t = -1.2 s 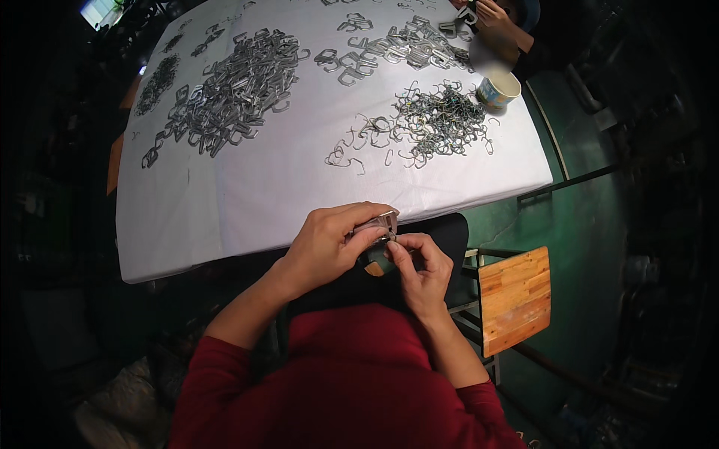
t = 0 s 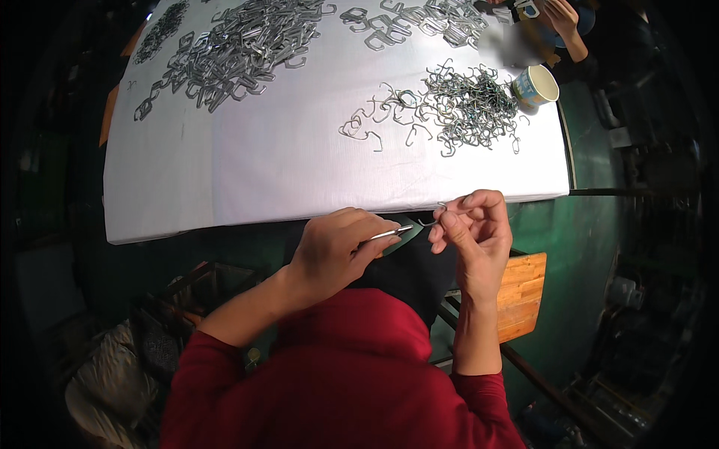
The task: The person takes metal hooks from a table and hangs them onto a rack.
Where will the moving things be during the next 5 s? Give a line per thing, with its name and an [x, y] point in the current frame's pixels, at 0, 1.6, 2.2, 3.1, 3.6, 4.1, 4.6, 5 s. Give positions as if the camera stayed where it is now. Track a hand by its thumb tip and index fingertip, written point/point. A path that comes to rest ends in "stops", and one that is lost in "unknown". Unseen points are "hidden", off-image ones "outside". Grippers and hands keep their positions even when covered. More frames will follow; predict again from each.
chain of linked metal hooks: [400, 231] [396, 241] [389, 244] [406, 250] [408, 246] [408, 247] [406, 240] [413, 230]
flat metal hook: hidden hidden [386, 204] [410, 250] [411, 246] [412, 248] [406, 240] [408, 230]
left hand: [389, 240]/[393, 229] [255, 50]/[250, 42] [376, 209]/[386, 198] [398, 258]/[409, 242] [401, 256]/[409, 238] [402, 258]/[410, 241] [398, 249]/[409, 236] [408, 241]/[414, 230]
right hand: [445, 214]/[461, 202] [433, 260]/[447, 280] [414, 255]/[430, 271] [390, 124]/[391, 119] [365, 109]/[365, 105] [412, 101]/[413, 102] [392, 94]/[394, 96] [446, 227]/[455, 217]

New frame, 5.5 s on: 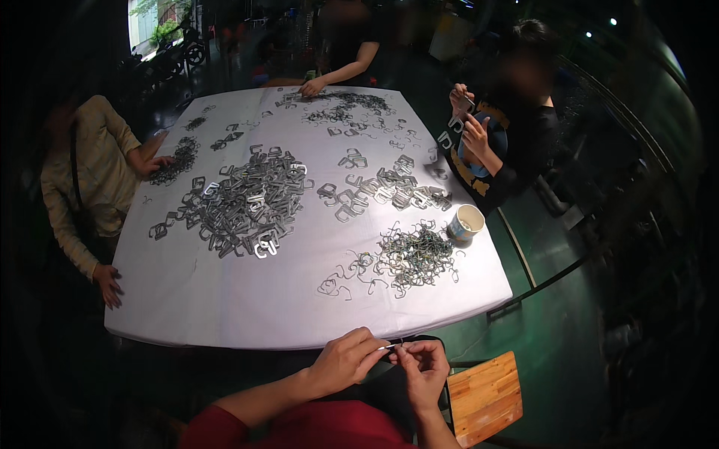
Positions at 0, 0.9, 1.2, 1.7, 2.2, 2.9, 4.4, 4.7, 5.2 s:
left hand: [380, 354]/[384, 345] [402, 330]/[417, 307] [413, 332]/[433, 319] [429, 311]/[449, 309] [481, 308]/[496, 309] [555, 363]/[562, 364] [480, 319]/[485, 318] [481, 324]/[486, 322] [431, 305]/[437, 302]

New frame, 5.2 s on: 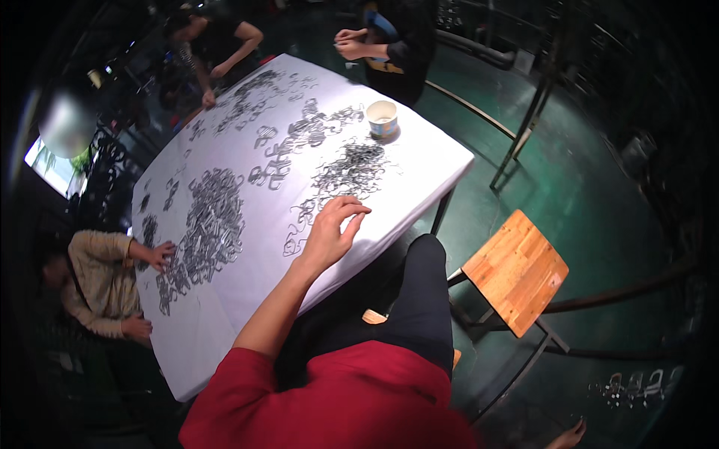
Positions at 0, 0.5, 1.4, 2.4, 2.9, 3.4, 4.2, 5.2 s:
short chain of metal hooks: hidden [510, 260] [240, 220] [228, 238] [270, 270] [280, 273] [275, 260] [256, 252]
left hand: [356, 218]/[362, 212] [289, 191]/[272, 194] [238, 221]/[236, 214] [226, 242]/[227, 233] [274, 271]/[273, 257] [282, 274]/[282, 260] [277, 258]/[276, 245] [225, 253]/[224, 240]
right hand: [585, 419]/[587, 420] [528, 266]/[529, 263] [255, 219]/[256, 216] [309, 235]/[314, 208] [316, 222]/[312, 212] [318, 200]/[314, 196] [307, 233]/[301, 249] [284, 264]/[281, 260]

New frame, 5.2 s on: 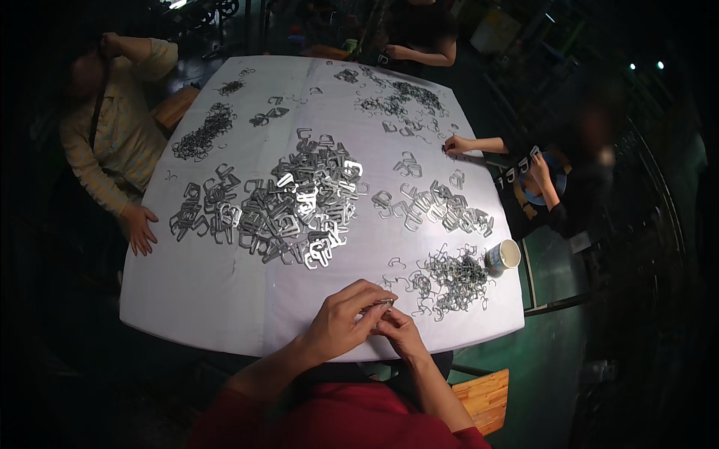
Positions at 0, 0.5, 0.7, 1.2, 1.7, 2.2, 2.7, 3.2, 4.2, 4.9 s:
short chain of metal hooks: [380, 305] [348, 305] [356, 309] [373, 307] [399, 300] [423, 306] [415, 315] [411, 312] [419, 294] [353, 253]
flat metal hook: hidden hidden hidden hidden hidden hidden hidden hidden [431, 271] [348, 238]
left hand: [379, 306]/[389, 296] [349, 305]/[354, 296] [349, 307]/[354, 298] [371, 306]/[375, 295] [400, 300]/[395, 291] [338, 261]/[332, 252] [320, 241]/[303, 228] [339, 230]/[336, 223] [430, 273]/[433, 265] [347, 242]/[349, 233]
right hand: [377, 320]/[370, 308] [412, 296]/[418, 291] [404, 272]/[407, 270] [396, 259]/[397, 256] [418, 299]/[416, 298] [435, 303]/[439, 300] [427, 310]/[429, 307] [422, 309]/[423, 306] [423, 289]/[424, 283] [390, 276]/[395, 275]

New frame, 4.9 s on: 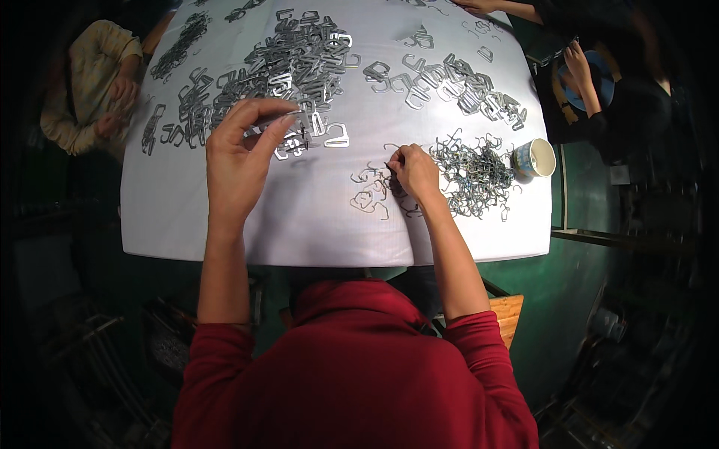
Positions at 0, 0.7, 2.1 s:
short chain of metal hooks: [299, 132] [371, 162] [397, 147]
flat metal hook: [290, 113] [367, 146] hidden
small wire hook: [392, 165] [400, 137] [420, 108]
left hand: [287, 119]/[291, 107] [374, 149]/[376, 135] [420, 92]/[414, 78]
right hand: [393, 162]/[399, 162] [410, 131]/[415, 131] [429, 109]/[442, 109]

